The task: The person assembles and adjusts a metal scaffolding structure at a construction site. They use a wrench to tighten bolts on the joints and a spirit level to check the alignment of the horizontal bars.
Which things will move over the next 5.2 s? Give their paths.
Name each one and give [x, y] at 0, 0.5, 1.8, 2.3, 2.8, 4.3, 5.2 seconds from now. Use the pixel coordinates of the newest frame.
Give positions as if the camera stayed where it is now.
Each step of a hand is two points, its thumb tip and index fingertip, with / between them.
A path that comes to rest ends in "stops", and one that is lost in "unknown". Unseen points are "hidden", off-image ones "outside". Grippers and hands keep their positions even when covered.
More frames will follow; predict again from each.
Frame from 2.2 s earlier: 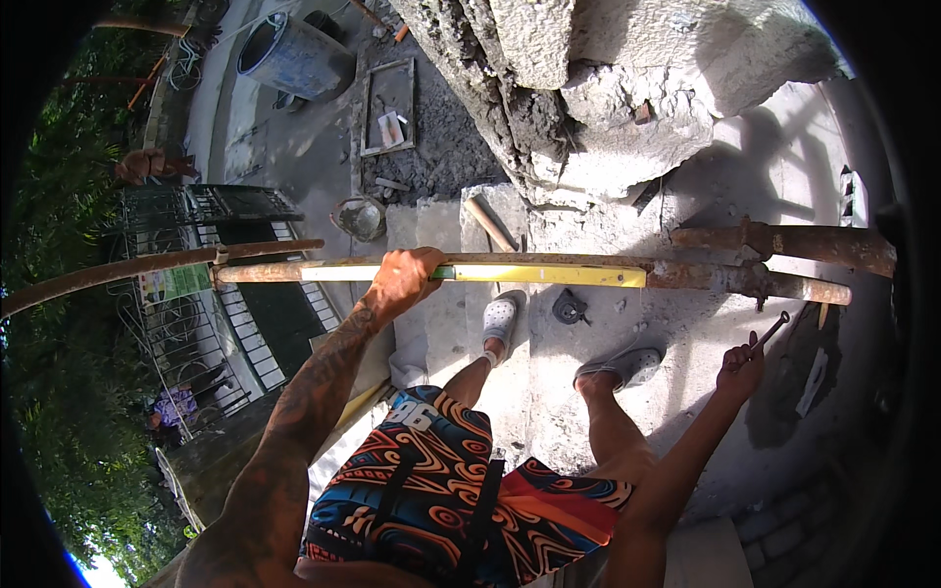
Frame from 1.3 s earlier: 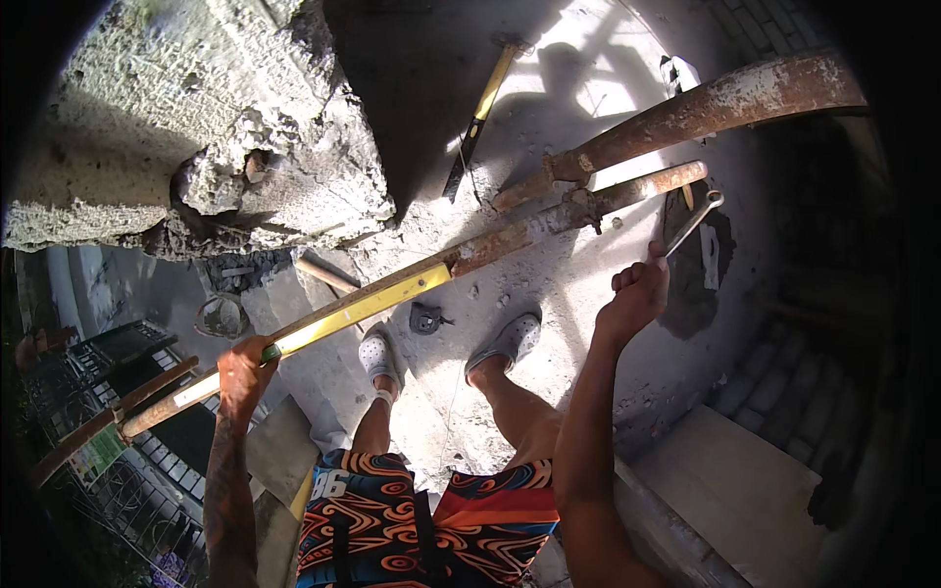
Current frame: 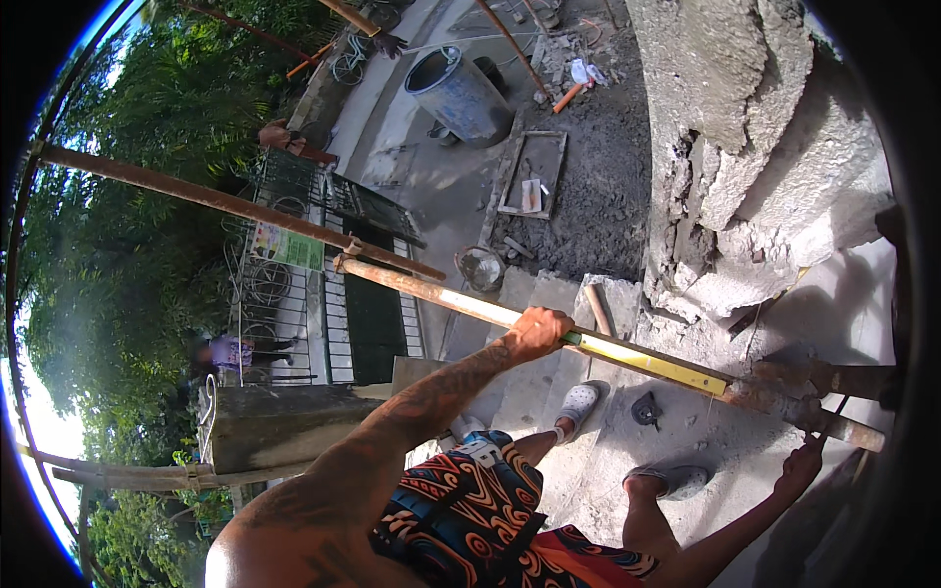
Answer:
metal combination wrench: [832, 420] [849, 431] hidden [819, 411] [856, 431] [845, 427] [841, 420]
right hand: [821, 434]/[812, 429] [839, 447]/[823, 443] [853, 489]/[843, 467] [835, 431]/[814, 437] [845, 451]/[825, 452] [832, 437]/[817, 437] [832, 433]/[810, 435]

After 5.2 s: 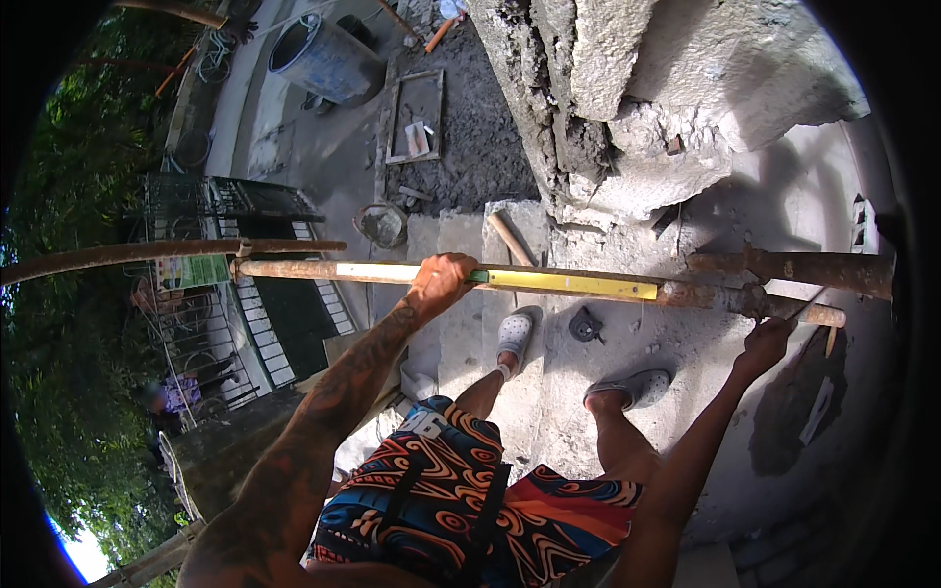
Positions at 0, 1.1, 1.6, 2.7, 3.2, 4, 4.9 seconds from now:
yellow spirit level: [498, 278] [499, 277] [500, 278] [674, 365] [701, 319] [730, 327] [730, 327]
metal combination wrench: [803, 307] [814, 315] [811, 314] [764, 493] [769, 457] [608, 528] [612, 563]
left hand: [474, 282]/[473, 271] [474, 282]/[474, 272] [474, 282]/[475, 271] [680, 379]/[677, 363] [699, 337]/[689, 314] unknown
right hand: [795, 321]/[771, 324] [804, 332]/[781, 325] [802, 330]/[781, 325] [753, 495]/[753, 477] [758, 464]/[756, 446] [602, 534]/[589, 527] [606, 574]/[599, 569]

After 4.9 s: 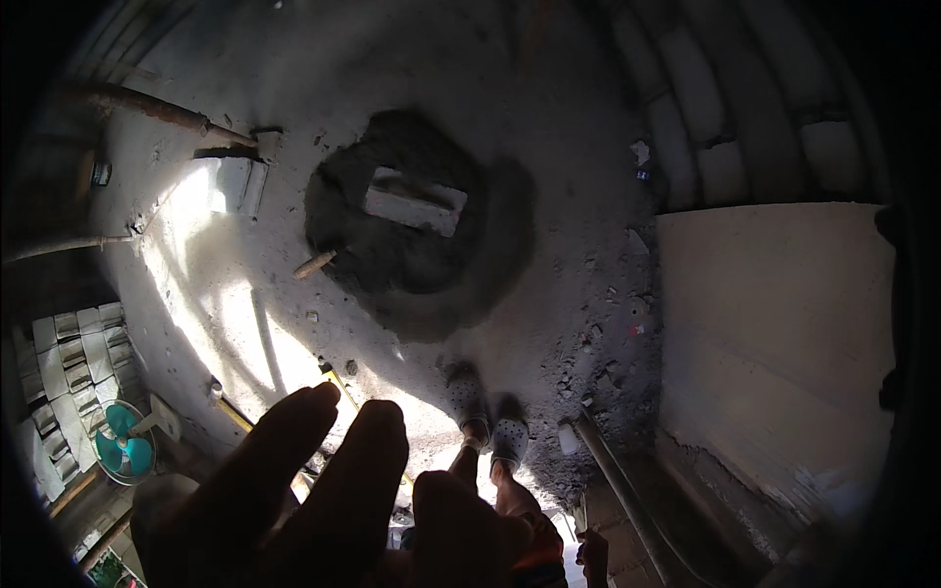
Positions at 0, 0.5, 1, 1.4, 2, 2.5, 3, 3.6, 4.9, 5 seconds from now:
metal combination wrench: [585, 517] [595, 371] [435, 287] [238, 338] [224, 402] [292, 480] [315, 487] [291, 552] [326, 453] [319, 455]
left hand: [456, 561]/[441, 557] [389, 458]/[370, 443] [248, 441]/[244, 427] unknown
right hand: [586, 533]/[576, 541] [606, 403]/[605, 409] [461, 312]/[476, 312] [250, 349]/[262, 347] [209, 394]/[219, 384] [279, 475]/[285, 459] [311, 486]/[312, 485] [286, 548]/[288, 548] [314, 455]/[322, 452] [302, 451]/[311, 449]

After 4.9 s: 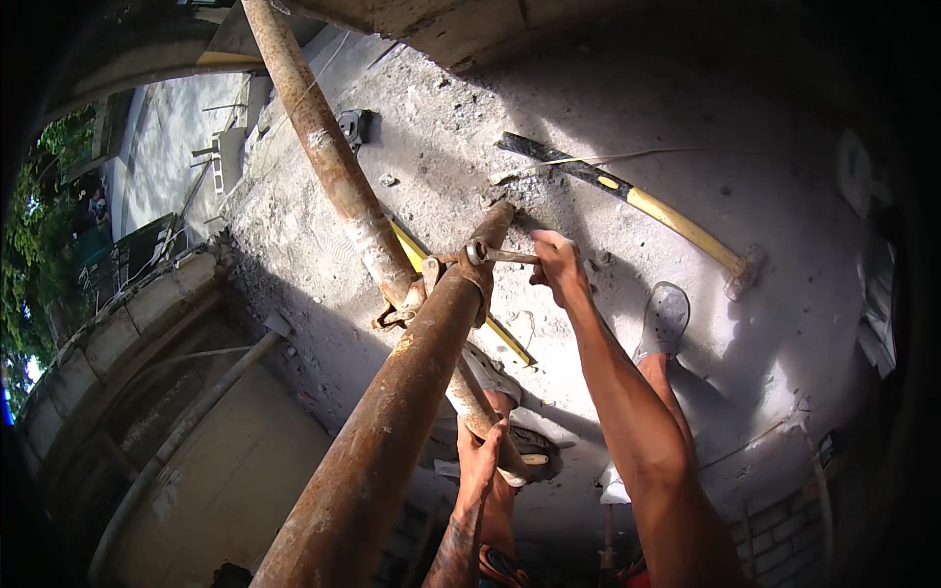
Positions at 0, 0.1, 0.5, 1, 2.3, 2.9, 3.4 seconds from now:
metal combination wrench: [512, 257] [515, 278] [496, 343] [405, 118] [741, 288] [615, 307] [505, 265]
right hand: [536, 242]/[526, 241] [548, 281]/[536, 273] [495, 417]/[519, 426] [390, 119]/[405, 123] [699, 486]/[700, 332] [619, 333]/[600, 334] [525, 281]/[529, 298]

